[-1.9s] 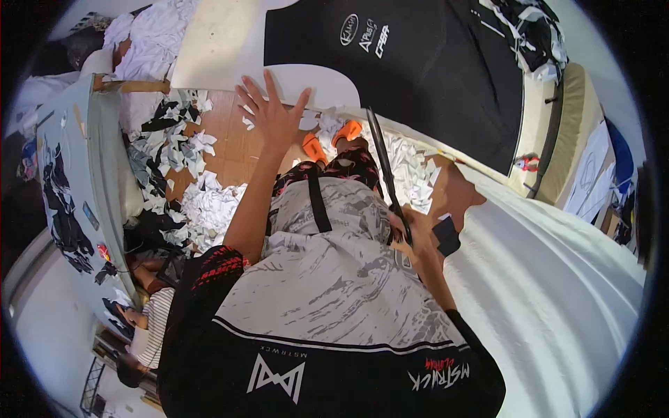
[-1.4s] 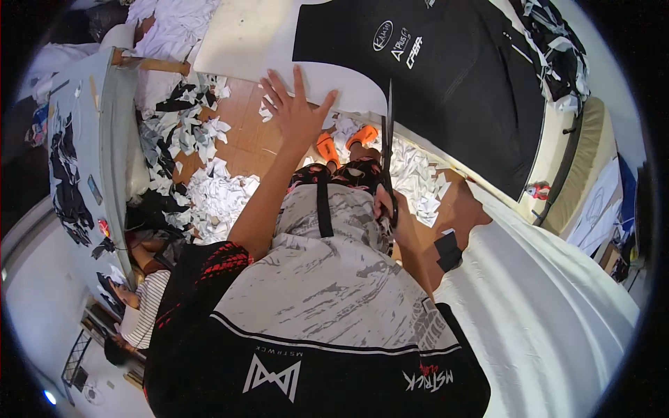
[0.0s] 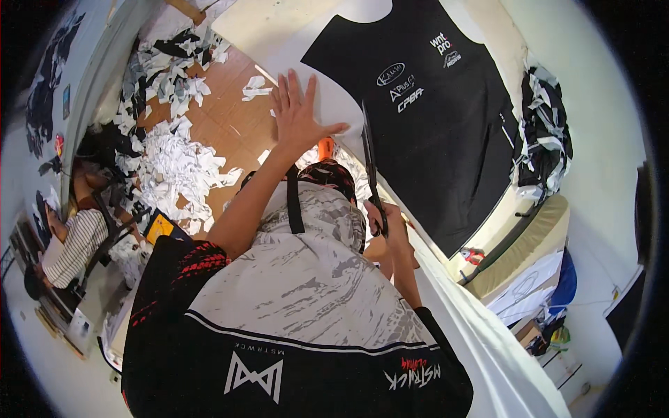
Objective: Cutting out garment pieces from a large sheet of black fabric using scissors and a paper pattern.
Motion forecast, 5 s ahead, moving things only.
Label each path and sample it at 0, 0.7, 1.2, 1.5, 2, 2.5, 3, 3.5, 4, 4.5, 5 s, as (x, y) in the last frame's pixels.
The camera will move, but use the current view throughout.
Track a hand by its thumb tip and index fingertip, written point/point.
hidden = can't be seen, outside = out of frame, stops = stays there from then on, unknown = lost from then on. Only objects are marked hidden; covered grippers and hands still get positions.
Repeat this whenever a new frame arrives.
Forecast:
large black scissors: (371, 172) (372, 154) (367, 135) (363, 126) (356, 114) (343, 104) (311, 91) (378, 92) (471, 171) (440, 215) (353, 220)
black shirt panel with white logos: (434, 115) (434, 115) (434, 115) (434, 115) (434, 115) (434, 115) (434, 115) (434, 115) (423, 118) (447, 150) (477, 171)
curved white fabric offcut: (332, 104) (332, 104) (332, 104) (332, 104) (332, 104) (332, 104) (303, 105) (238, 101) hidden hidden hidden
left hand: (345, 125)/(312, 75) (322, 132)/(289, 79) (320, 135)/(284, 82) (322, 139)/(283, 85) (324, 140)/(282, 88) (324, 141)/(283, 89) (322, 138)/(282, 86) (256, 105)/(219, 94) (320, 78)/(324, 53) (309, 110)/(329, 81) (370, 103)/(384, 81)
right hand: (364, 203)/(369, 218) (379, 186)/(393, 198) (377, 168)/(396, 176) (378, 159)/(396, 165) (373, 145)/(394, 147) (361, 131)/(383, 134) (328, 115)/(353, 118) (377, 129)/(390, 146) (443, 189)/(451, 198) (424, 219)/(420, 222) (339, 244)/(334, 252)

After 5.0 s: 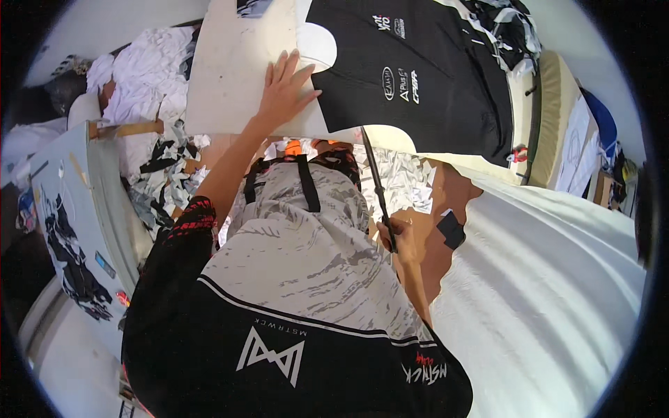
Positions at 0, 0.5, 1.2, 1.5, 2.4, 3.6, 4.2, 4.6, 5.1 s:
large black scissors: (379, 193) (358, 176) (355, 173) (357, 170) (359, 171) (372, 185) (445, 127) (452, 71) (441, 37)
black shirt panel with white logos: (429, 75) (438, 73) (438, 73) (438, 73) (438, 73) (438, 73) (393, 77) (352, 67) (404, 28)
left hand: (318, 93)/(313, 68) (326, 125)/(321, 88) (328, 130)/(320, 87) (329, 132)/(320, 87) (336, 144)/(327, 100) (324, 122)/(315, 96) (280, 139)/(266, 113) (345, 43)/(336, 15) (360, 18)/outside
right hand: (380, 221)/(382, 231) (362, 210)/(362, 221) (353, 201)/(359, 216) (355, 196)/(362, 212) (356, 200)/(361, 213) (361, 226)/(364, 233) (421, 149)/(425, 160) (437, 99)/(446, 106) (427, 59)/(442, 60)

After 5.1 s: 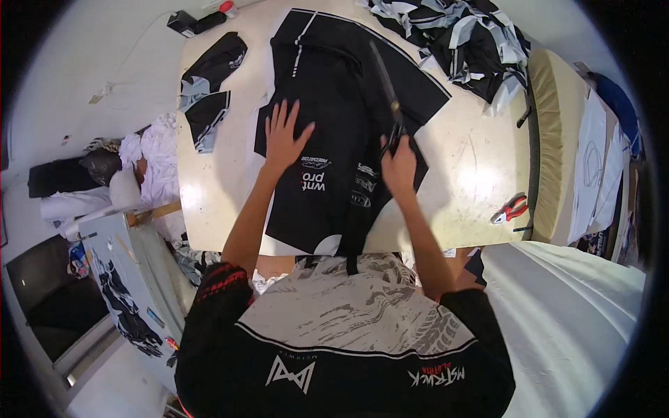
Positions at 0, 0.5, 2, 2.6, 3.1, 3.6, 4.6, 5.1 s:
large black scissors: (394, 107) (431, 155) (397, 252) (381, 252) (381, 236) (372, 223) (357, 195) (336, 178)
black shirt panel with white logos: (340, 131) (356, 115) (337, 112) stops
left hand: (310, 121)/(293, 95) (311, 151)/(295, 124) (318, 213)/(302, 195) (332, 221)/(292, 203) (333, 228)/(288, 207) (327, 234)/(278, 221) (320, 243)/(270, 231) (314, 251)/(265, 238)
right hand: (383, 139)/(402, 130) (417, 185)/(427, 199) (395, 274)/(403, 288) (388, 279)/(396, 287) (393, 265)/(407, 269) (393, 246)/(409, 250) (385, 209)/(402, 199) (365, 179)/(376, 163)

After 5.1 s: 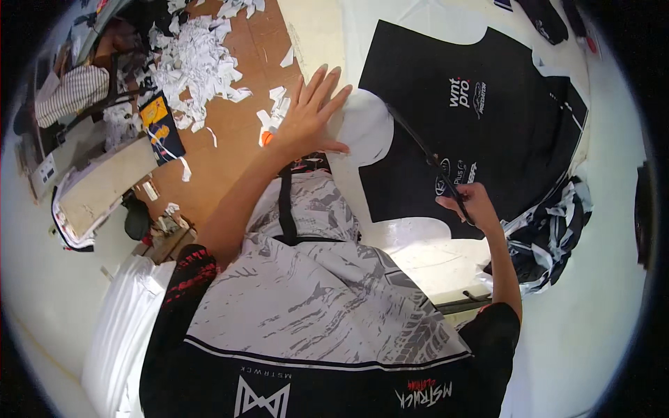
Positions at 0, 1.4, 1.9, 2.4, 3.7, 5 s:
large black scissors: (433, 160) (411, 169) (376, 180) (385, 190) (388, 174) (402, 162)
long white fabric offcut: (358, 117) (351, 110) (401, 113) stops
left hand: (346, 149)/(350, 85) (347, 111)/(347, 73) (379, 101)/(392, 66) (395, 124)/(408, 90) (394, 122)/(406, 87) (396, 130)/(411, 96)
right hand: (439, 198)/(455, 207) (411, 213)/(430, 225) (355, 212)/(354, 222) (366, 214)/(362, 230) (366, 198)/(364, 210) (381, 187)/(377, 203)

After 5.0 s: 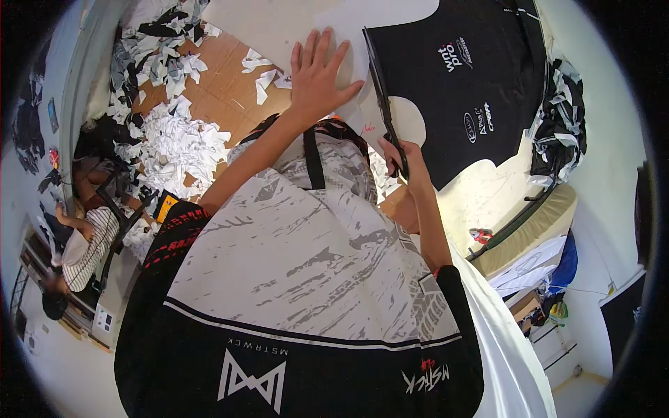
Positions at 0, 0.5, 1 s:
large black scissors: (384, 107) (381, 85) (418, 85)
left hand: (359, 82)/(349, 44) (359, 84)/(349, 46) (360, 109)/(360, 82)
right hand: (380, 140)/(386, 158) (375, 117)/(385, 135) (395, 114)/(399, 129)

